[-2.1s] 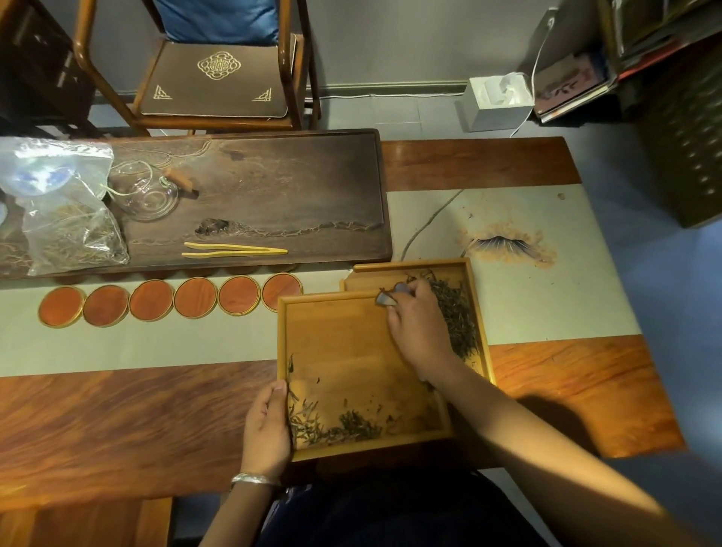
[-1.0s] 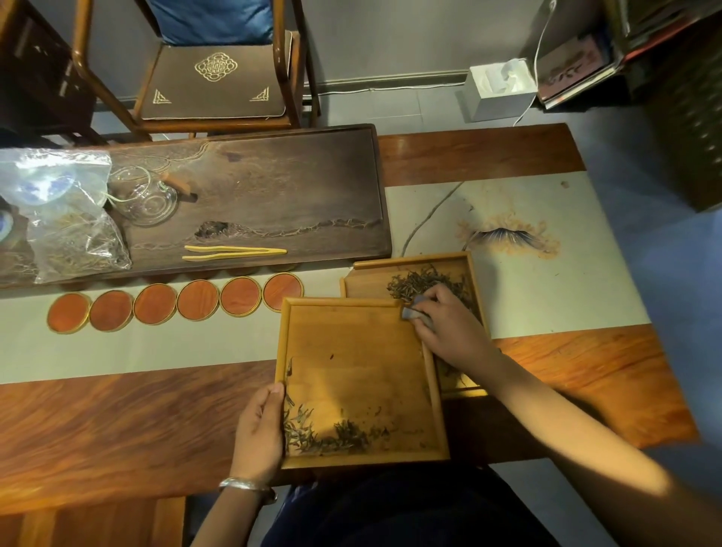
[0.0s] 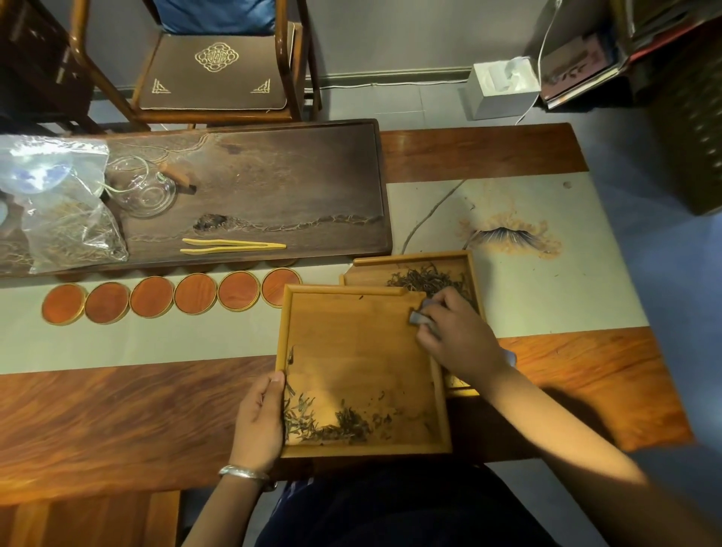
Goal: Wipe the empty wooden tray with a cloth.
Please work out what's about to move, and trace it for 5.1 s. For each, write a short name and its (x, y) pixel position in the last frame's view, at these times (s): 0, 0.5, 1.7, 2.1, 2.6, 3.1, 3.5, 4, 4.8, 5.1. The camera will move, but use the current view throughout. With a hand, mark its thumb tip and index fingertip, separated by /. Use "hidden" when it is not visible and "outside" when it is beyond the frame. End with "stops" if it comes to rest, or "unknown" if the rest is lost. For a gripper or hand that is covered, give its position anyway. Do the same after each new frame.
square bamboo tray: (361, 369) (359, 368) (363, 358) (375, 345) (379, 344) (378, 339) (376, 336) (367, 334) (375, 337) (385, 333)
folded blue-grey cloth: (438, 325) (425, 311) (381, 306) (361, 317) (372, 348) (362, 361) (370, 351) (405, 343) (396, 330) (383, 272)
left hand: (279, 374)/(299, 382) (277, 373)/(295, 388) (280, 362)/(301, 373) (286, 351)/(309, 356) (295, 350)/(316, 355) (296, 343)/(307, 352) (292, 341)/(310, 348) (283, 336)/(306, 348) (286, 339)/(309, 355) (294, 335)/(312, 353)
right hand: (424, 321)/(424, 315) (410, 306)/(410, 294) (369, 309)/(364, 293) (319, 330)/(310, 324) (337, 361)/(326, 356) (326, 388)/(310, 389) (336, 370)/(319, 366) (373, 364)/(358, 360) (363, 345)/(348, 340) (351, 282)/(337, 277)

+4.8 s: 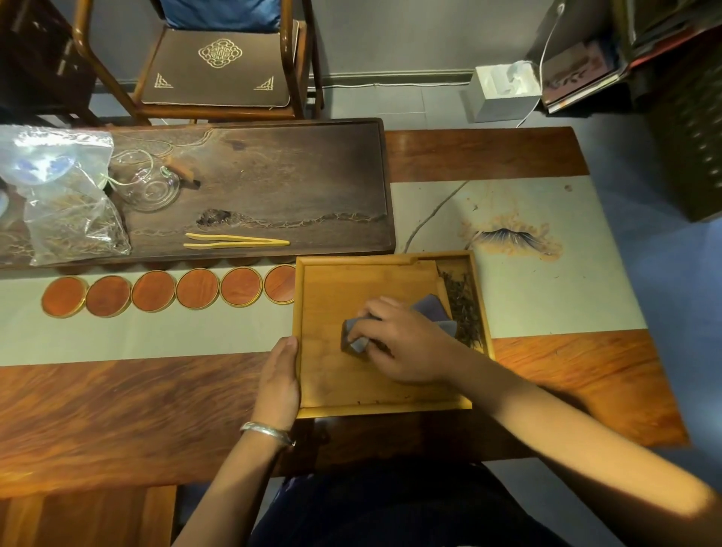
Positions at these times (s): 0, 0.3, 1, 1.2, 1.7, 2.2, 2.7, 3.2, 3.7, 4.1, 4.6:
square bamboo tray: (378, 334) (388, 331) (366, 323) (361, 324) (344, 325) (346, 324) (355, 335) (361, 343) (366, 350) (370, 354) (372, 352)
folded blue-grey cloth: (399, 327) (387, 270) (367, 344) (367, 370) (450, 359) (443, 372) (474, 350) (458, 363) (428, 362) (431, 314) (398, 365)
left hand: (290, 335)/(313, 351) (298, 330)/(315, 349) (295, 345)/(310, 339) (280, 343)/(295, 344) (270, 342)/(283, 338) (259, 334)/(276, 351) (269, 333)/(288, 352) (275, 344)/(295, 359) (280, 344)/(300, 354) (283, 347)/(304, 362) (286, 349)/(305, 362)
right hand: (367, 342)/(352, 337) (356, 279)/(342, 274) (323, 355)/(308, 344) (324, 393)/(312, 375) (408, 375)/(396, 369) (401, 388)/(388, 380) (435, 347)/(422, 336) (424, 363)/(406, 346) (408, 371)/(394, 352) (414, 318)/(405, 301) (375, 372)/(361, 351)

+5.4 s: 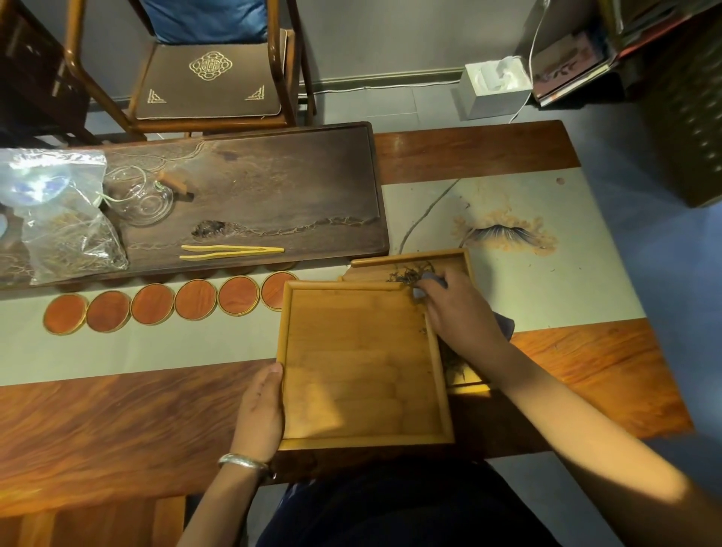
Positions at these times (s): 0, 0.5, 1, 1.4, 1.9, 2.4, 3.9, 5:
square bamboo tray: (361, 363) (364, 373) (353, 361) (352, 364) (350, 369) (349, 364) (343, 371) (340, 380)
folded blue-grey cloth: (453, 305) (426, 317) (450, 351) (468, 352) (466, 336) (464, 352) (458, 348) (452, 324)
left hand: (275, 363)/(295, 372) (280, 365)/(304, 377) (266, 361)/(289, 372) (268, 358)/(282, 379) (265, 357)/(283, 375) (263, 346)/(276, 367) (256, 340)/(266, 363) (247, 359)/(262, 381)
right hand: (429, 298)/(420, 282) (383, 309)/(378, 293) (424, 359)/(410, 350) (426, 352)/(420, 342) (426, 336)/(416, 329) (420, 350)/(411, 343) (418, 337)/(410, 329) (433, 307)/(425, 298)

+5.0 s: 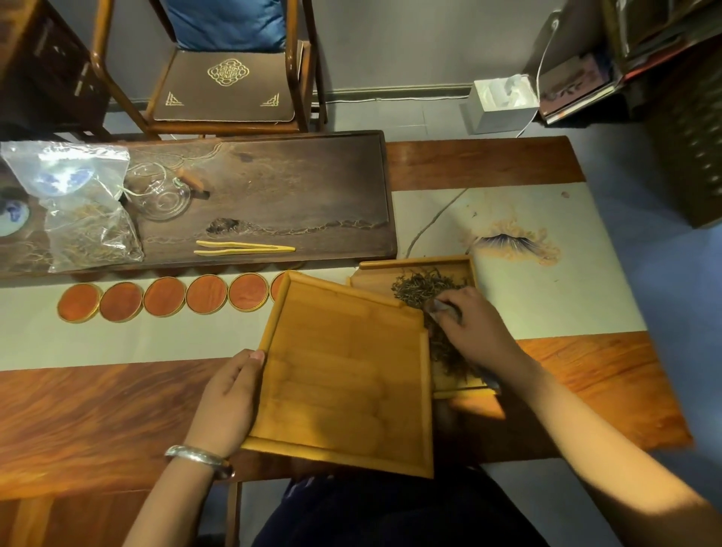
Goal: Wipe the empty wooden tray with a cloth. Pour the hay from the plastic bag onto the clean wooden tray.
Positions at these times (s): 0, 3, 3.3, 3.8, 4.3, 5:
square bamboo tray: (346, 374) (242, 405) (242, 404) (248, 388) (244, 381) (247, 378)
folded blue-grey cloth: (457, 327) (340, 236) stops
left hand: (258, 349)/(271, 373) (128, 465)/(146, 448) (136, 452)/(155, 441) (155, 415)/(151, 435) (156, 400)/(152, 409) (34, 307)/(39, 298)
right hand: (438, 310)/(431, 300) (347, 414)/(339, 418) (308, 409)/(304, 403) (291, 391)/(293, 396) (284, 386)/(288, 390) (196, 280)/(199, 283)

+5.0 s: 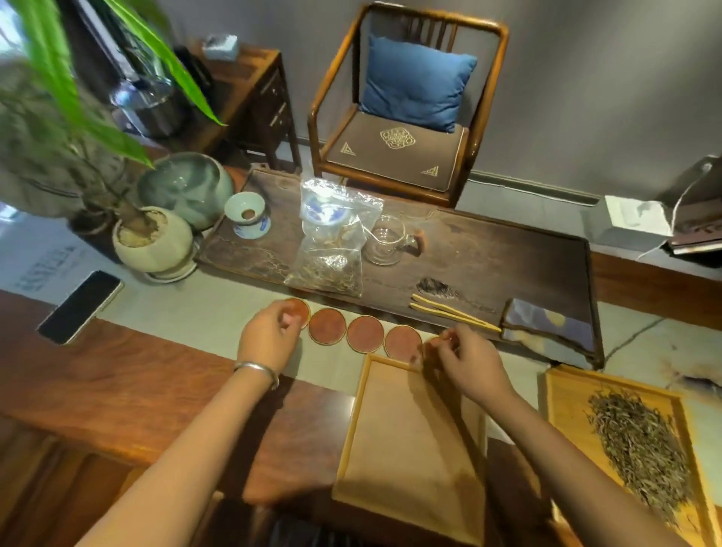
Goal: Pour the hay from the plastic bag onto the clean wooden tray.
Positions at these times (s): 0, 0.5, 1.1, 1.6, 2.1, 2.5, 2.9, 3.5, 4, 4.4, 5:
clear plastic bag of dried leaves: (333, 240) (334, 232) (335, 256) (425, 384) (427, 423) (412, 420) (417, 413) (428, 428) (430, 425) (421, 407) (417, 385)
left hand: (293, 317)/(293, 308) (317, 273)/(298, 250) (321, 303)/(313, 275) (398, 436)/(388, 385) (395, 459)/(390, 412) (373, 455)/(370, 420) (374, 445)/(375, 410) (446, 399)/(434, 417) (434, 379)/(446, 400) (379, 356)/(381, 379) (390, 336)/(389, 370)
right hand: (437, 338)/(439, 342) (339, 274)/(357, 270) (349, 298)/(362, 295) (504, 378)/(506, 388) (456, 347)/(449, 353) (459, 368)/(459, 369) (463, 381)/(458, 386) (418, 425)/(426, 427) (433, 384)/(422, 403) (476, 373)/(477, 399) (390, 446)/(422, 390)

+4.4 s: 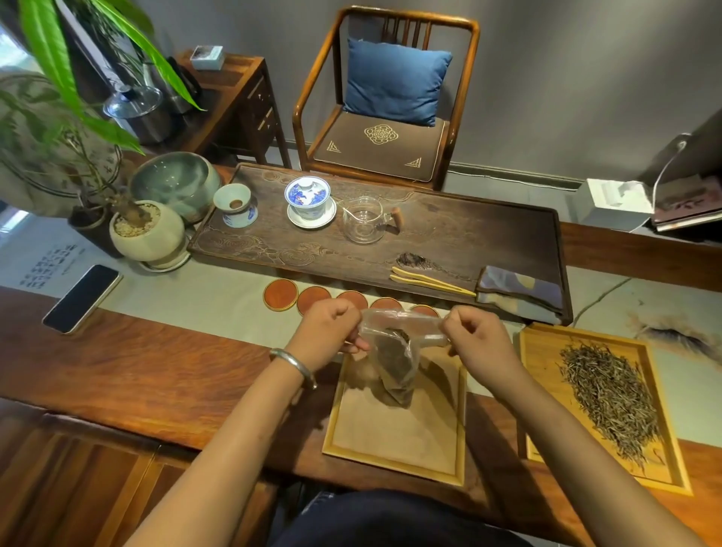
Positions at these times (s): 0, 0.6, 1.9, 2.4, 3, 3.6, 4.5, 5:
clear plastic bag of dried leaves: (395, 352) (392, 336) (382, 431) (390, 446) (383, 434) (385, 422) (393, 411) (392, 409)
left hand: (356, 310)/(357, 328) (364, 292)/(365, 320) (368, 452)/(353, 472) (377, 446)/(369, 471) (374, 438)/(365, 438) (350, 443)/(341, 392) (352, 398)/(350, 372) (356, 392)/(352, 361)
right hand: (442, 319)/(444, 341) (371, 394)/(401, 347) (398, 466)/(406, 463) (419, 468)/(419, 473) (425, 455)/(425, 448) (419, 452)/(434, 420) (443, 424)/(445, 409) (450, 413)/(450, 397)

